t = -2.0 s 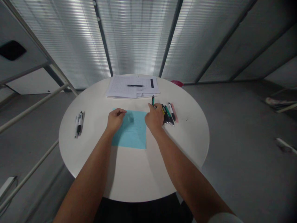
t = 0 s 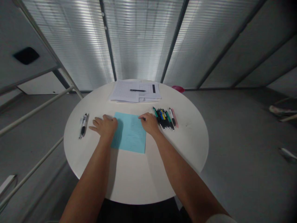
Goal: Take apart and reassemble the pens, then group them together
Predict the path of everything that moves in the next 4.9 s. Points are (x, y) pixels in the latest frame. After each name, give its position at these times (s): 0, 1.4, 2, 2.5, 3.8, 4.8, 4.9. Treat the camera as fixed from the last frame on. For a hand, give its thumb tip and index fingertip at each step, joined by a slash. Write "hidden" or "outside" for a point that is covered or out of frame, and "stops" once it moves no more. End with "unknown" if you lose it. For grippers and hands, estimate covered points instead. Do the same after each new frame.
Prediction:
white pen with black grip: (84, 125) (98, 122) (136, 118) (137, 113) stops
left hand: (113, 119)/(107, 118) (102, 120)/(99, 115) (135, 120)/(137, 118) (126, 113)/(126, 112) stops
right hand: (143, 119)/(139, 119) (143, 119)/(139, 119) (137, 117)/(136, 119) (146, 110)/(145, 112) (149, 109)/(148, 111) (149, 113)/(148, 111) (149, 113)/(148, 111)

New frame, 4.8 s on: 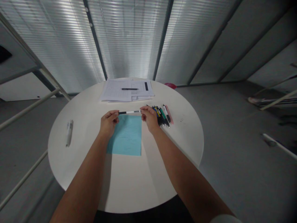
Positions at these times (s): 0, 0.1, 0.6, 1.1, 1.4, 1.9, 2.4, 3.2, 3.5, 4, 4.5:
right hand: (143, 111)/(141, 109) (143, 111)/(141, 109) (142, 107)/(141, 109) (141, 107)/(141, 110) (140, 107)/(140, 111) (140, 110)/(140, 110) (140, 110)/(140, 109) (140, 108)/(139, 111) (140, 107)/(140, 109) (139, 108)/(139, 107) (136, 111)/(136, 111)

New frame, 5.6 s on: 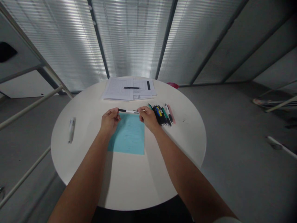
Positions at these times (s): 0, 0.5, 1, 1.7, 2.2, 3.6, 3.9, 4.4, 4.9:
white pen with black grip: (129, 111) (129, 111) (130, 111) (133, 109) (135, 108) (135, 110) (136, 109) (138, 110) (140, 110)
thin pen ink refill: hidden hidden hidden hidden hidden hidden (121, 109) (114, 108) (113, 111)
left hand: (119, 109)/(117, 111) (119, 109)/(117, 111) (119, 109)/(117, 111) (116, 109)/(115, 109) (119, 115)/(118, 111) (121, 111)/(120, 111) (116, 109)/(115, 110) (110, 109)/(107, 108) (112, 108)/(107, 108)
right hand: (139, 109)/(138, 111) (138, 110)/(138, 111) (137, 111)/(138, 109) (142, 105)/(140, 111) (143, 105)/(141, 109) (143, 105)/(143, 107) (145, 104)/(145, 106) unknown

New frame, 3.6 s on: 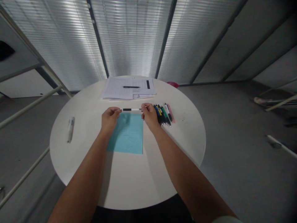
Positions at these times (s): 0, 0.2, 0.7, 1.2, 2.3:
white pen with black grip: (134, 110) (136, 108) (138, 109) (140, 109) (143, 109)
thin pen ink refill: hidden (120, 108) (113, 108) (112, 110) (115, 114)
left hand: (120, 110)/(119, 110) (116, 109)/(114, 109) (109, 108)/(106, 108) (111, 107)/(107, 107) (111, 107)/(109, 108)

